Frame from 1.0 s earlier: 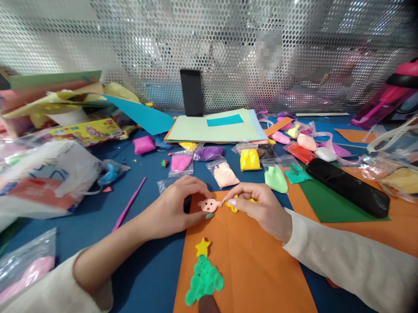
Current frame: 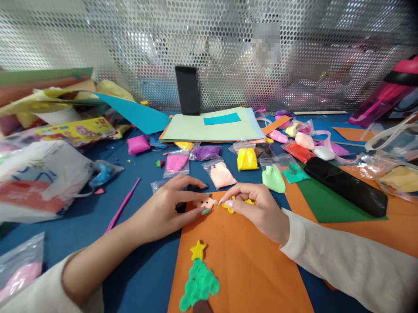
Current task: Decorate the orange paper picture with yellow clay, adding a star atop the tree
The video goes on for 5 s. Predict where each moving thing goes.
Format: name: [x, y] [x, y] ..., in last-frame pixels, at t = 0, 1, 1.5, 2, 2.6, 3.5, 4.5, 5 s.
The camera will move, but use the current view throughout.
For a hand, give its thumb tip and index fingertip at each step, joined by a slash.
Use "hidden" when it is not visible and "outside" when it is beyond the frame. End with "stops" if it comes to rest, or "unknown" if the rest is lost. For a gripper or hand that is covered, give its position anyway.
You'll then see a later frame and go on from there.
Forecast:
left hand: [206, 206]/[213, 198] [200, 264]/[219, 207] [201, 277]/[219, 209] [202, 284]/[218, 206] [198, 273]/[208, 202] [202, 213]/[210, 200] [203, 215]/[214, 198] [203, 217]/[213, 197]

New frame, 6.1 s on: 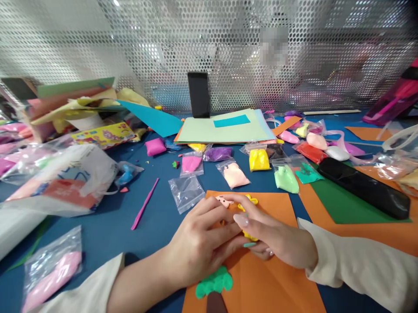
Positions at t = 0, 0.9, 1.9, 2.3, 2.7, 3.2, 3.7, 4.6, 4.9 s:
yellow and black clay bee: [249, 202] [249, 202] [240, 195] [229, 208] [234, 208] [235, 209] [231, 216] [234, 219] [234, 221]
lump of yellow clay: [251, 234] [262, 218] [270, 196] [260, 214] [261, 212] [262, 209] [260, 212] [258, 215] [259, 215]
left hand: [245, 237]/[247, 235] [204, 211]/[208, 218] [211, 211]/[221, 214] [225, 214]/[234, 216] [221, 211]/[232, 208] [218, 225]/[237, 204] [232, 224]/[236, 202] [234, 226]/[243, 213] [233, 229]/[244, 213]
right hand: [232, 211]/[217, 204] [246, 221]/[231, 227] [242, 193]/[248, 208] [232, 212]/[240, 228] [233, 202]/[244, 220] [229, 208]/[237, 219] [229, 215]/[238, 227] [229, 228]/[239, 230] [231, 227]/[238, 235]

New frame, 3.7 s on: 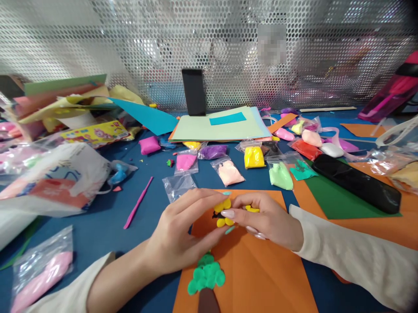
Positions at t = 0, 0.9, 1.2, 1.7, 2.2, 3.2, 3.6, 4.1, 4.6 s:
yellow and black clay bee: [223, 214] [227, 217] [226, 218] [228, 204] [232, 198] [236, 203] [241, 203] stops
lump of yellow clay: [252, 209] [250, 212] [251, 212] [257, 203] [258, 202] [260, 200] [263, 201] [263, 204] [261, 205]
left hand: [225, 222]/[228, 200] [226, 223]/[235, 210] [225, 226]/[236, 210] [221, 221]/[229, 194] [211, 209]/[219, 196] [216, 217]/[227, 202] [235, 238]/[241, 206] [232, 248]/[242, 207] [228, 245]/[243, 210]
right hand: [220, 212]/[230, 225] [220, 225]/[231, 228] [222, 224]/[230, 232] [229, 202]/[232, 212] [236, 204]/[238, 203] [240, 208]/[234, 194] [244, 209]/[235, 191] stops

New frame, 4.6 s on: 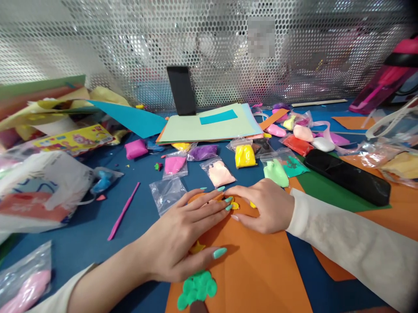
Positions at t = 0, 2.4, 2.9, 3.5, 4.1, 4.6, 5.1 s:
lump of yellow clay: [253, 205] hidden hidden hidden hidden hidden [228, 263]
left hand: [218, 251]/[233, 212] [149, 294]/[183, 291] [162, 282]/[179, 294] [148, 286]/[176, 287] [136, 301]/[168, 300] [134, 304]/[172, 300] [138, 306]/[171, 301]
right hand: [235, 214]/[223, 193] [223, 267]/[215, 266] [222, 268]/[214, 268] [221, 266]/[212, 266] [223, 264]/[216, 267] [221, 262]/[219, 264] [222, 265]/[208, 263]

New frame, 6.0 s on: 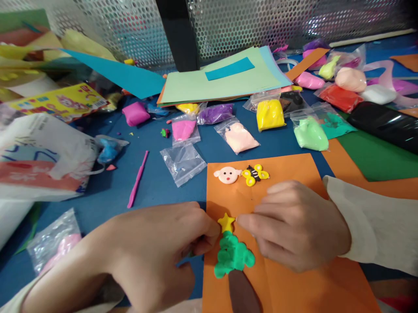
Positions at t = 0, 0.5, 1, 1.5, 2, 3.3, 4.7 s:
lump of yellow clay: [260, 230] [261, 229] [260, 229] [258, 228] hidden [262, 235] [262, 214]
left hand: [172, 271]/[191, 268] [172, 271]/[193, 270] [167, 270]/[199, 266] [162, 274]/[204, 263] [168, 267]/[214, 260] [210, 219]/[237, 201] [222, 208]/[233, 191]
right hand: [254, 228]/[246, 229] [256, 236]/[239, 230] [255, 237]/[242, 230] [254, 233]/[245, 228] [257, 233]/[253, 233] [257, 242]/[240, 237] [250, 211]/[253, 210]

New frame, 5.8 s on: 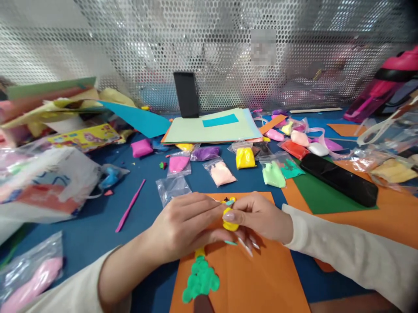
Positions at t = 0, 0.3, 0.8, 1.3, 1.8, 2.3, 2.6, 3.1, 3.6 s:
lump of yellow clay: [230, 220] [230, 220] [228, 215] [221, 212] [216, 194] [224, 221] [227, 204] [223, 217] [222, 211]
left hand: [231, 241]/[229, 217] [233, 234]/[228, 214] [224, 221]/[228, 214] [226, 215]/[212, 223] [216, 199]/[216, 184] [232, 223]/[215, 220] [216, 208]/[215, 217] [226, 223]/[211, 225] [210, 213]/[211, 219]
right hand: [220, 218]/[237, 237] [223, 203]/[237, 243] [218, 239]/[230, 246] [214, 239]/[224, 236] [228, 192]/[225, 203] [216, 224]/[228, 236] [226, 190]/[239, 218] [211, 246]/[225, 240] [222, 218]/[233, 237]

